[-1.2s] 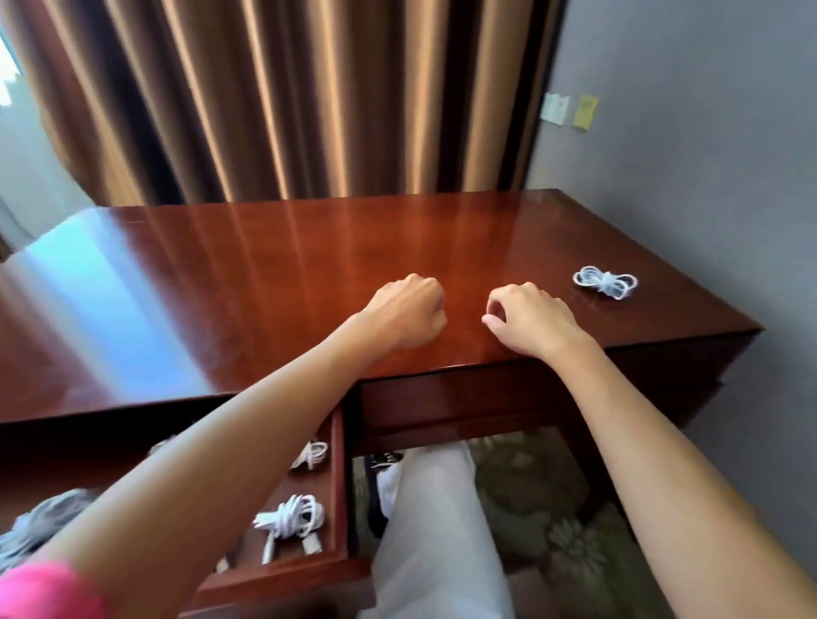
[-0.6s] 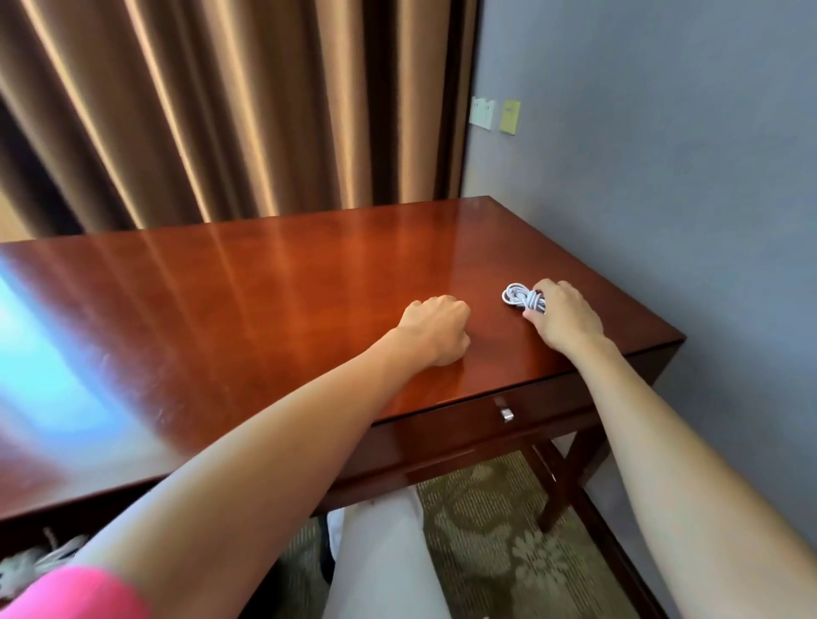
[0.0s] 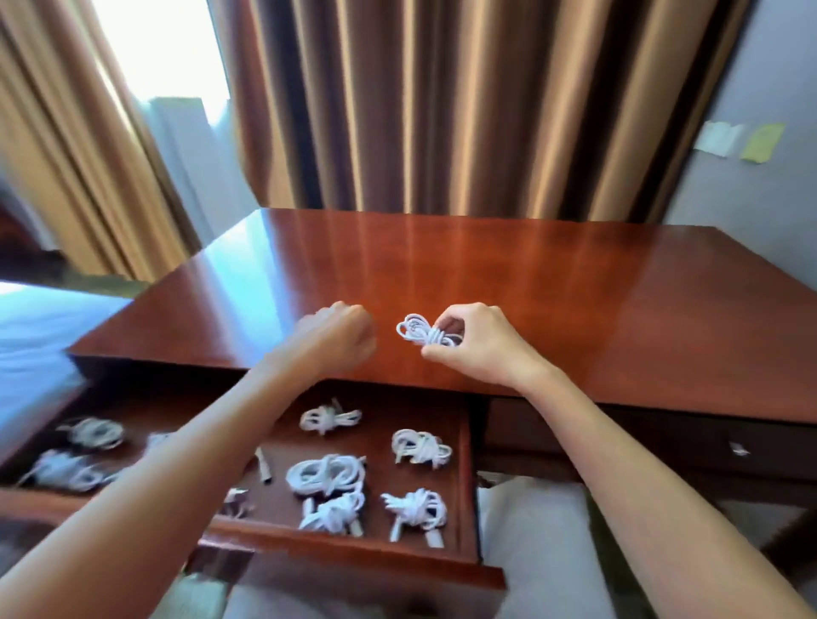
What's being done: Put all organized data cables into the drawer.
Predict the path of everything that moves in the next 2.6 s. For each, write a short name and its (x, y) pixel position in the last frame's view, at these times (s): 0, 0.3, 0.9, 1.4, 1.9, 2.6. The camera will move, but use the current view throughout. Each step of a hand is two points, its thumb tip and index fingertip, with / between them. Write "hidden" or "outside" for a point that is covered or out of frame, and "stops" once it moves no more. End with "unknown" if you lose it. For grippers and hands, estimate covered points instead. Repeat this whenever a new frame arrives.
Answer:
coiled white data cable: (429, 333) (254, 384) (203, 414) hidden hidden hidden
wooden drawer with metal ring pull: (262, 491) (262, 491) (262, 491) (244, 519) (251, 481) (283, 404)
left hand: (367, 339)/(360, 347) (225, 379)/(223, 387) (201, 421)/(185, 439) (216, 545)/(284, 427) (250, 487)/(302, 379) (296, 385)/(311, 355)
right hand: (424, 354)/(434, 341) (263, 403)/(284, 382) (238, 423)/(248, 403) (269, 550)/(274, 438) (303, 499)/(300, 413) (340, 383)/(352, 346)

